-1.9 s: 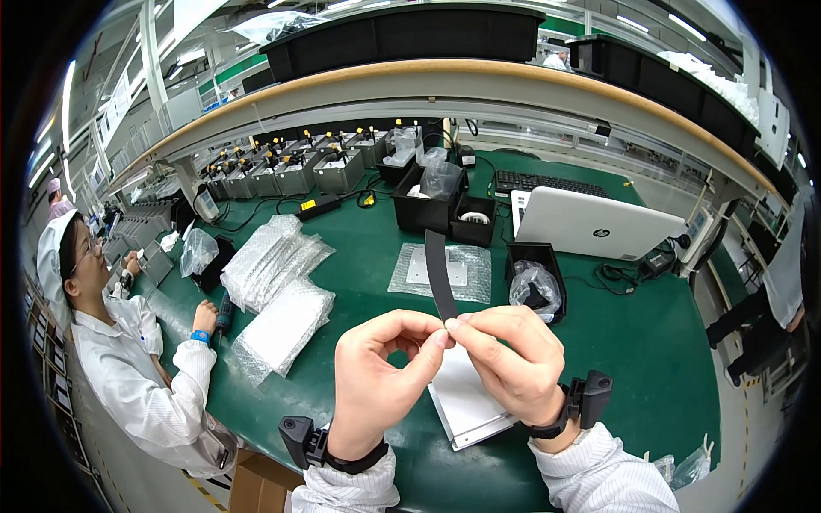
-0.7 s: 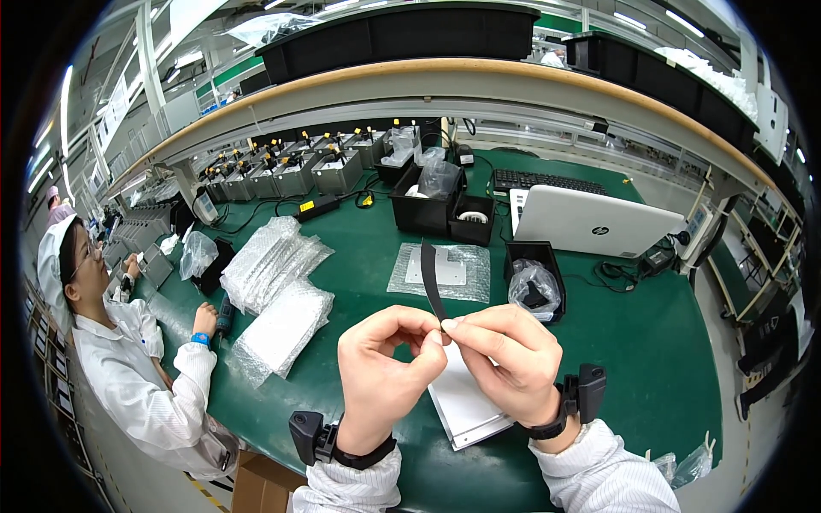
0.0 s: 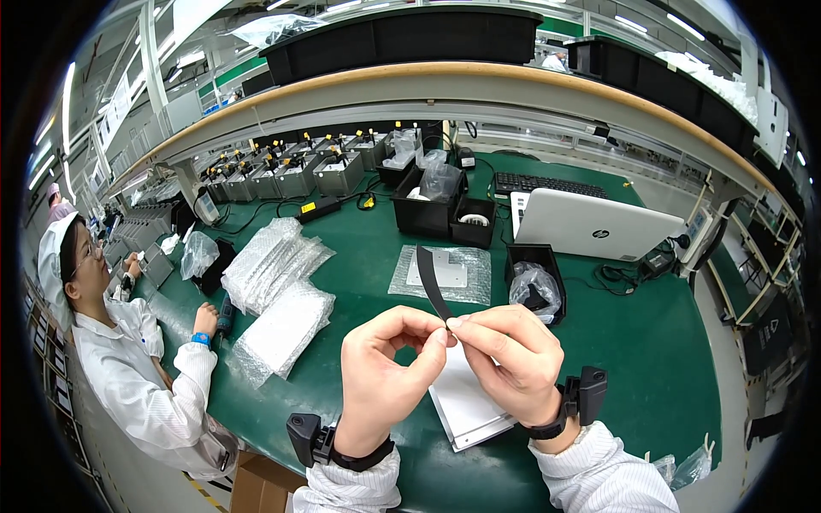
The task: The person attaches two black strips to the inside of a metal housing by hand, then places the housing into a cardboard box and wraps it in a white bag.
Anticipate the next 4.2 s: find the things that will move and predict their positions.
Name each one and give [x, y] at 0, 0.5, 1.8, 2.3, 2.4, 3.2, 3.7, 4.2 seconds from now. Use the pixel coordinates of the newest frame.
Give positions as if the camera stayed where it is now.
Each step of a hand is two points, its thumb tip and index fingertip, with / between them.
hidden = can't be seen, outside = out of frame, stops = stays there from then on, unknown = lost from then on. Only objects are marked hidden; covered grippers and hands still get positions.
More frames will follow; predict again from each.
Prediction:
black adhesive strip: [430, 283] [419, 290] [414, 304] [457, 334] [457, 337] [462, 361] [482, 364] [467, 374]
pale yellow backing paper: hidden hidden [412, 302] [449, 377] [449, 380] [452, 379] [456, 374] [458, 362]
left hand: [444, 335]/[446, 329] [446, 334]/[442, 332] [447, 344]/[440, 341] [440, 368]/[439, 363] [439, 372]/[438, 369] [448, 378]/[444, 378] [442, 372]/[440, 373] [443, 344]/[445, 362]
right hand: [464, 333]/[456, 324] [465, 333]/[466, 322] [458, 339]/[458, 332] [461, 368]/[442, 358] [466, 369]/[445, 358] [471, 381]/[460, 370] [474, 377]/[471, 368] [466, 372]/[473, 355]

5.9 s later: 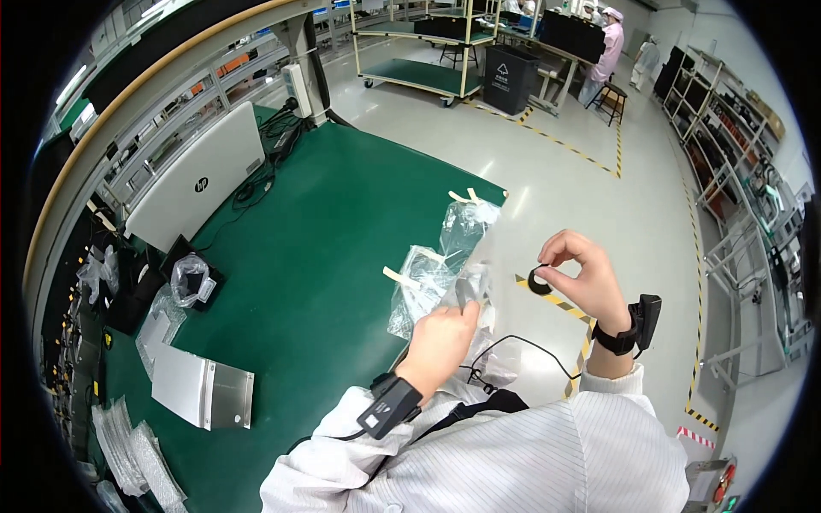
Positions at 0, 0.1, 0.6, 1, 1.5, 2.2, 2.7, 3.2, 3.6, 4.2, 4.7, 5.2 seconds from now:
black adhesive strip: [534, 281] [538, 293] [605, 269] [387, 295] [229, 432] [194, 418] [211, 421] [210, 418] [212, 410] [202, 412] [204, 418] [204, 418]
pale yellow backing paper: hidden [480, 302] [449, 311] hidden hidden hidden hidden hidden hidden hidden hidden hidden
silver metal housing: [201, 390] [201, 390] [201, 390] [201, 390] [201, 390] [193, 386] [214, 386] [190, 406] [190, 407] [203, 398] [195, 404] [202, 397]
left hand: [467, 321]/[464, 312] [474, 321]/[475, 309] [449, 328]/[454, 312] [379, 325]/[362, 296] [226, 424]/[217, 419] [187, 416]/[189, 421] [201, 417]/[207, 421] [200, 419]/[205, 420] [199, 421]/[188, 409] [203, 444]/[193, 439] [214, 438]/[205, 432] [207, 435]/[198, 431]
right hand: [544, 272]/[550, 264] [561, 289]/[566, 278] [609, 274]/[613, 260] [408, 293]/[411, 282] [204, 413]/[203, 400] [206, 369]/[206, 353] [214, 358]/[211, 356] [200, 393]/[197, 389] [194, 389]/[190, 378] [208, 381]/[194, 359] [185, 376]/[196, 374] [196, 373]/[200, 370]

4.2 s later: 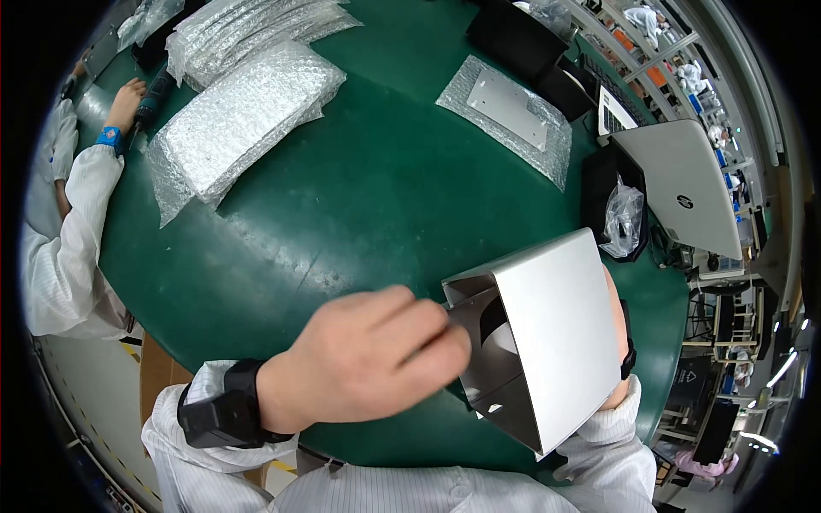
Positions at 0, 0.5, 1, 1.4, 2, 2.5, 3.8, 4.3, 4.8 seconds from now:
black adhesive strip: [491, 318] [476, 319] [462, 302] [466, 316] [465, 320] [466, 323] [492, 320] [481, 329] [472, 328]
silver metal housing: [536, 339] [537, 342] [536, 337] [536, 340] [537, 339] [538, 344] [545, 338] [540, 340] [542, 354]
left hand: [426, 334]/[447, 331] [439, 343]/[459, 339] [431, 316]/[449, 313] [425, 327]/[450, 311] [427, 320]/[441, 315] [427, 333]/[451, 313] [431, 315]/[448, 304] [427, 331]/[449, 308] [432, 323]/[435, 331]
right hand: [541, 316]/[553, 260] [554, 278]/[540, 279] [541, 278]/[536, 274] [531, 282]/[537, 273] [552, 271]/[565, 282] [582, 264]/[578, 285] [617, 275]/[611, 284] [598, 280]/[592, 288] [582, 269]/[578, 279]

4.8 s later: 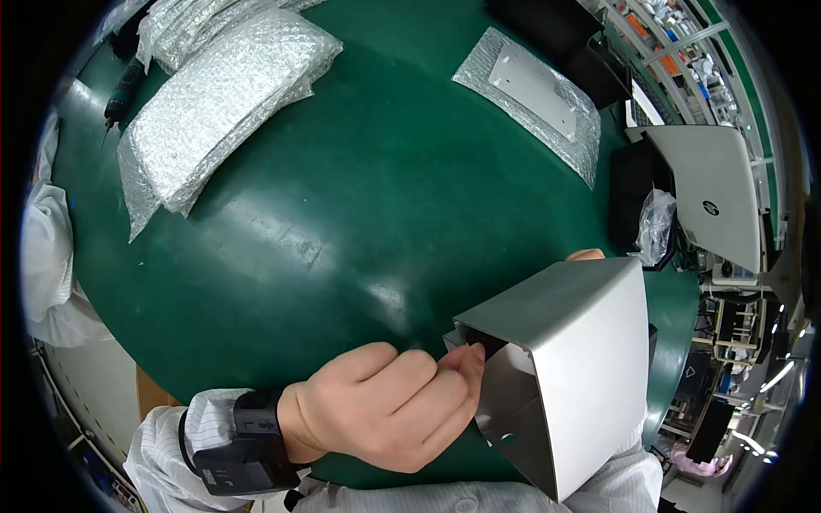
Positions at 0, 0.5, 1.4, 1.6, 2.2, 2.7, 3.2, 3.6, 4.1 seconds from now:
black adhesive strip: [490, 345] [477, 346] [479, 348] [480, 348] [477, 350] [478, 351] [464, 348] [470, 356] [510, 334]
left hand: [450, 356]/[454, 368] [443, 350]/[449, 359] [445, 359]/[455, 353] [443, 360]/[456, 351] [441, 362]/[454, 350] [442, 357]/[458, 348] [436, 355]/[451, 344] [426, 362]/[449, 339] [454, 343]/[451, 319]
right hand: [608, 277]/[602, 287] [551, 301]/[558, 285] [557, 291]/[553, 283] [562, 288]/[556, 284] [561, 285]/[555, 282] [550, 306]/[556, 288] [546, 309]/[553, 290] [541, 328]/[528, 315] [620, 281]/[610, 288]

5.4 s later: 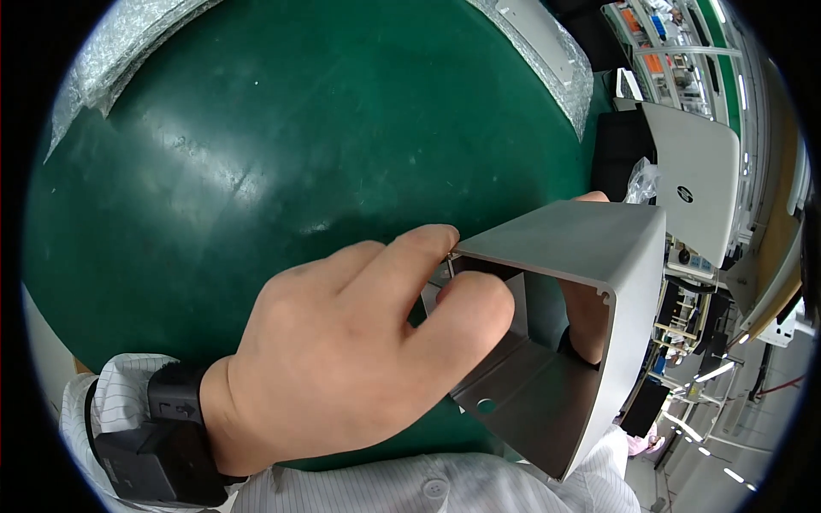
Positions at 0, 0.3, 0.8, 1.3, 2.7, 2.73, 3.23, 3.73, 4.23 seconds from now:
left hand: [441, 312]/[443, 290] [419, 310]/[458, 277] [426, 304]/[459, 278] [428, 313]/[462, 285] [437, 311]/[470, 278] [437, 310]/[469, 278] [442, 314]/[465, 279] [440, 324]/[466, 289] [438, 321]/[460, 292]
right hand: [557, 224]/[569, 217] [571, 214]/[583, 214] [545, 232]/[555, 221] [551, 234]/[560, 224] [550, 236]/[565, 221] [548, 237]/[564, 220] [566, 253]/[593, 226] [596, 238]/[590, 225] [589, 247]/[574, 235]

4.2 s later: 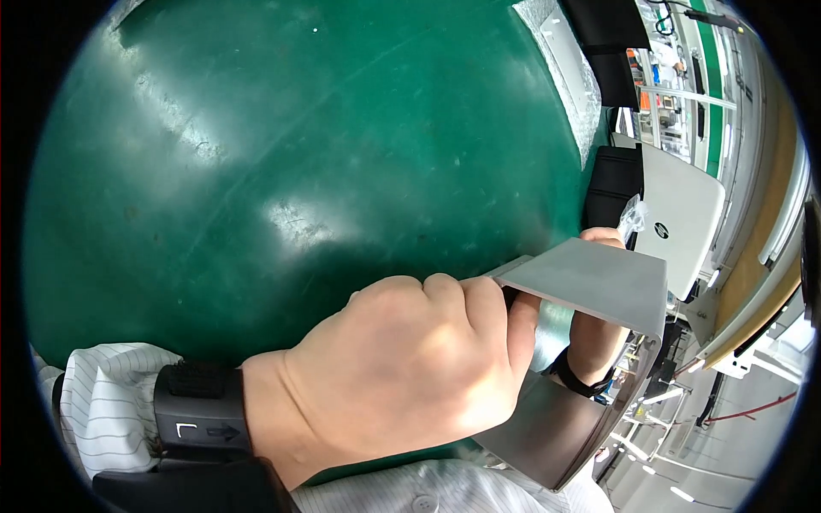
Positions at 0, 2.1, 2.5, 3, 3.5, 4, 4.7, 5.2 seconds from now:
black adhesive strip: [511, 298] [514, 296] [516, 289] [515, 295] [517, 285] [526, 272] [511, 273] [521, 283]
silver metal housing: [573, 355] [572, 358] [571, 356] [567, 358] [551, 362] [544, 363] [541, 361] [546, 370]
left hand: [460, 332]/[485, 304] [455, 333]/[487, 303] [464, 331]/[497, 300] [466, 330]/[502, 301] [450, 302]/[473, 265] [441, 290]/[457, 259] [453, 290]/[459, 269] [454, 289]/[461, 270]
right hand: [596, 273]/[580, 260] [567, 273]/[579, 256] [592, 292]/[588, 279] [600, 293]/[602, 283] [563, 292]/[571, 267] [508, 307]/[494, 268] [562, 301]/[561, 259] [541, 311]/[523, 268]

